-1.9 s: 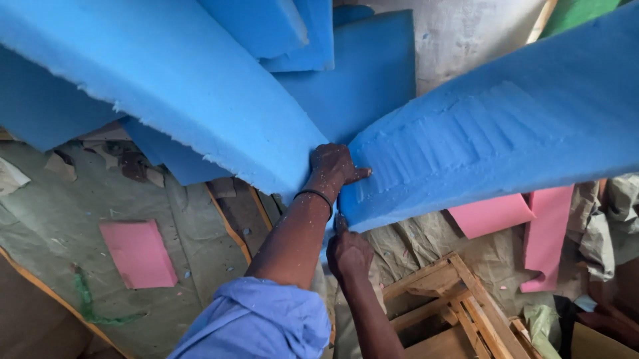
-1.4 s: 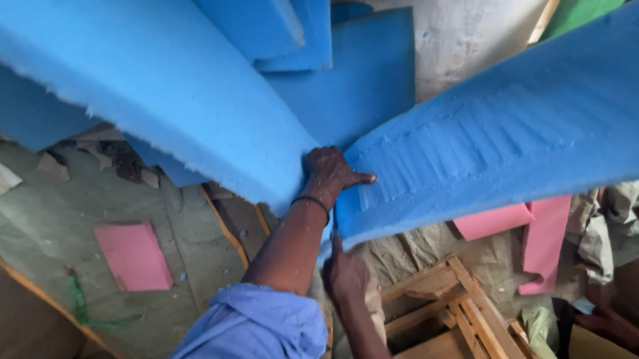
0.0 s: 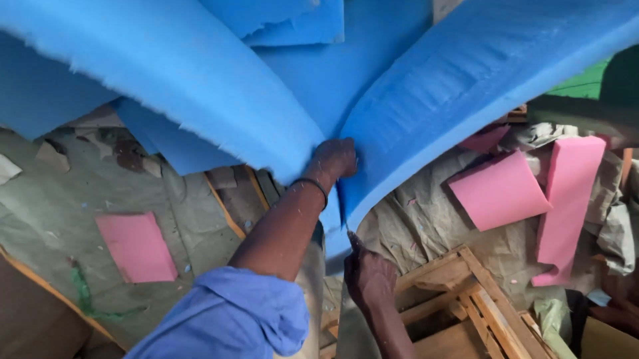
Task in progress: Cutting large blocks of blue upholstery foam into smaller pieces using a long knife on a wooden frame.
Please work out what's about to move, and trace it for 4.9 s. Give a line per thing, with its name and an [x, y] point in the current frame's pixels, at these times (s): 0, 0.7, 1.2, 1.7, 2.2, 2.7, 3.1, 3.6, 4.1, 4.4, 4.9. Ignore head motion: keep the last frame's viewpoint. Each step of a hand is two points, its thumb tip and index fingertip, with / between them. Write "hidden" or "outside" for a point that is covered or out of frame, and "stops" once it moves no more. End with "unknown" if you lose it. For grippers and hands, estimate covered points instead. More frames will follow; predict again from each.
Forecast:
long thin knife: [342, 209] [335, 218] [335, 226] [336, 222] [333, 242] [296, 256] [292, 258] [294, 254] [293, 258] [292, 262] [293, 270]
blue foam slab with ragged edge: [180, 80] [178, 99] [172, 96] [175, 93] [202, 70] [197, 84] [178, 91] [171, 122] [160, 137] [154, 141] [215, 173]
blue foam slab with ridged face: [469, 80] [470, 111] [483, 111] [473, 103] [445, 67] [405, 110] [431, 130] [442, 177] [441, 186] [425, 189] [365, 208]
left hand: [353, 163]/[347, 165] [371, 175]/[327, 164] [375, 182]/[327, 151] [373, 174]/[327, 164] [339, 230]/[340, 217] [300, 231]/[312, 225] [312, 231]/[303, 223] [324, 242]/[294, 222] [325, 242]/[289, 215] [325, 243]/[287, 216] [321, 240]/[304, 224]
right hand: [352, 254]/[353, 267] [340, 253]/[341, 242] [336, 269]/[336, 237] [341, 270]/[340, 243] [337, 258]/[334, 250] [304, 283]/[303, 263] [291, 304]/[295, 274] [292, 285]/[295, 262] [288, 291]/[292, 265] [287, 296]/[290, 278] [285, 307]/[293, 287]

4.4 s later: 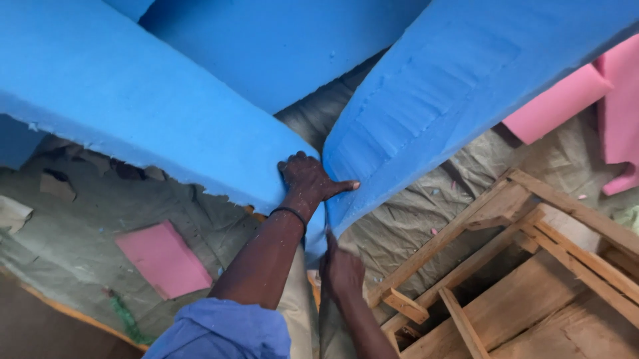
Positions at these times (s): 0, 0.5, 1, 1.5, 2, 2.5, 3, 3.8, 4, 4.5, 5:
long thin knife: [326, 217] [329, 225] [331, 236] [329, 236] [329, 239] [329, 241] [321, 235] [311, 231] [312, 221] [311, 228] [311, 232]
blue foam slab with ragged edge: [140, 105] [219, 137] [215, 128] [206, 119] [201, 117] [200, 114] [194, 101] [184, 130] [188, 134] stops
blue foam slab with ridged face: [464, 85] [395, 137] [415, 129] [427, 122] [427, 119] [421, 115] [391, 122] [372, 137] [375, 145] [380, 151] [377, 152]
left hand: [359, 185]/[309, 170] [353, 187]/[330, 177] [330, 204]/[341, 184] [328, 202]/[341, 183] [330, 202]/[344, 181] [326, 214]/[344, 183] [304, 218]/[328, 181] [324, 193]/[303, 186] [326, 195]/[301, 189] [329, 198]/[299, 189] [333, 198]/[297, 188]
right hand: [329, 254]/[329, 236] [331, 266]/[335, 245] [329, 280]/[332, 265] [328, 280]/[332, 258] [334, 284]/[334, 258] [334, 288]/[333, 264] [322, 266]/[322, 245] [314, 273]/[314, 250] [317, 255]/[315, 235] [311, 268]/[312, 248] [314, 281]/[313, 259]

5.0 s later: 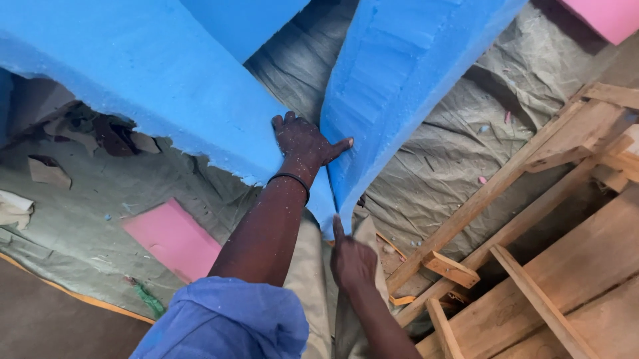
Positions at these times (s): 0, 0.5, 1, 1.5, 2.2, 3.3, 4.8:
long thin knife: [332, 191] [337, 213] [347, 234] [339, 226] [340, 227] [335, 209] [399, 199]
blue foam slab with ragged edge: [155, 75] [206, 82] [257, 123] [218, 96] [231, 109] [205, 102] [100, 3]
blue foam slab with ridged face: [409, 70] [394, 75] [372, 118] [391, 85] [386, 101] [388, 97] outside
left hand: [355, 142]/[309, 139] [353, 171]/[341, 165] [337, 197]/[334, 181] [337, 200]/[337, 168] [334, 190]/[341, 168] [318, 216]/[344, 168] [253, 73]/[193, 96]
right hand: [343, 250]/[338, 224] [343, 266]/[340, 236] [353, 286]/[354, 261] [352, 278]/[345, 243] [349, 276]/[346, 246] [341, 259]/[338, 230] [427, 57]/[420, 73]

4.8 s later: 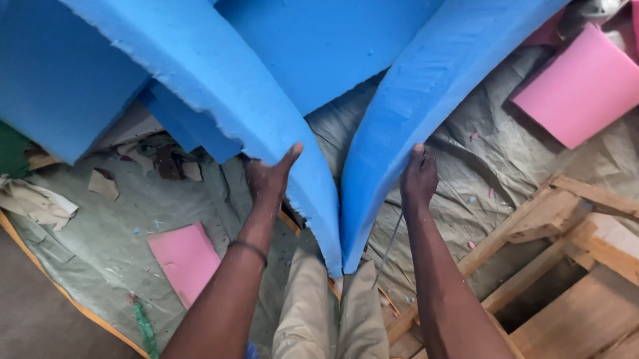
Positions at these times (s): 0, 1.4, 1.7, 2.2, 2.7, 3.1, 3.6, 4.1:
long thin knife: [393, 237] hidden hidden outside outside outside outside outside
blue foam slab with ragged edge: [225, 90] outside [271, 42] stops
blue foam slab with ridged face: [434, 85] hidden outside stops
left hand: [306, 138]/[257, 146] [214, 16]/[202, 78] outside/[488, 289] unknown

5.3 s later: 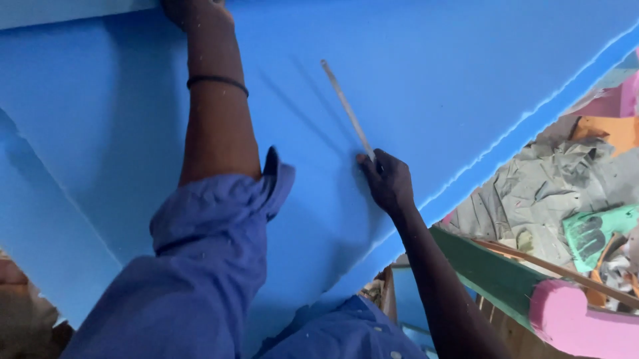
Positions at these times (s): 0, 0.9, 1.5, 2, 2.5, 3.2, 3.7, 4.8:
long thin knife: [347, 110] outside outside outside outside outside outside hidden
long thick blue foam block: hidden [418, 217] outside outside outside outside outside outside
right hand: [359, 155]/[371, 174] outside outside outside outside outside outside outside

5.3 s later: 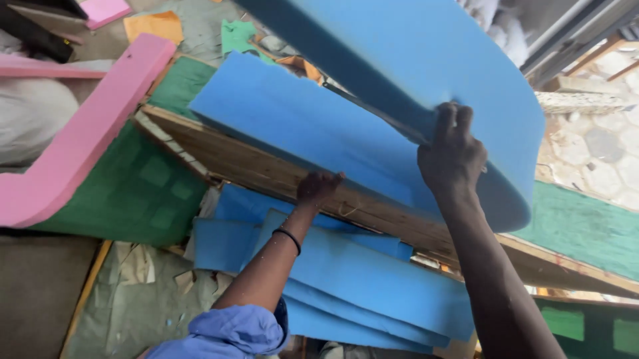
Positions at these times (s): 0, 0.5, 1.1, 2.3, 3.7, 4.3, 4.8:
long thin knife: [374, 108] [323, 154] hidden outside [444, 124] [437, 157] [427, 208]
long thick blue foam block: [419, 125] [359, 113] [343, 116] [485, 159] [422, 161] [433, 163] [428, 166]
left hand: [342, 176]/[335, 189] [275, 142]/[250, 118] [434, 182]/[424, 134] [441, 188]/[481, 170] [427, 209]/[430, 162] [428, 177]/[449, 155] [406, 200]/[433, 161]
right hand: [433, 152]/[447, 111] [376, 165]/[367, 143] [357, 172]/[372, 146] outside [438, 151]/[440, 135] [435, 180]/[434, 165] [418, 243]/[426, 218]

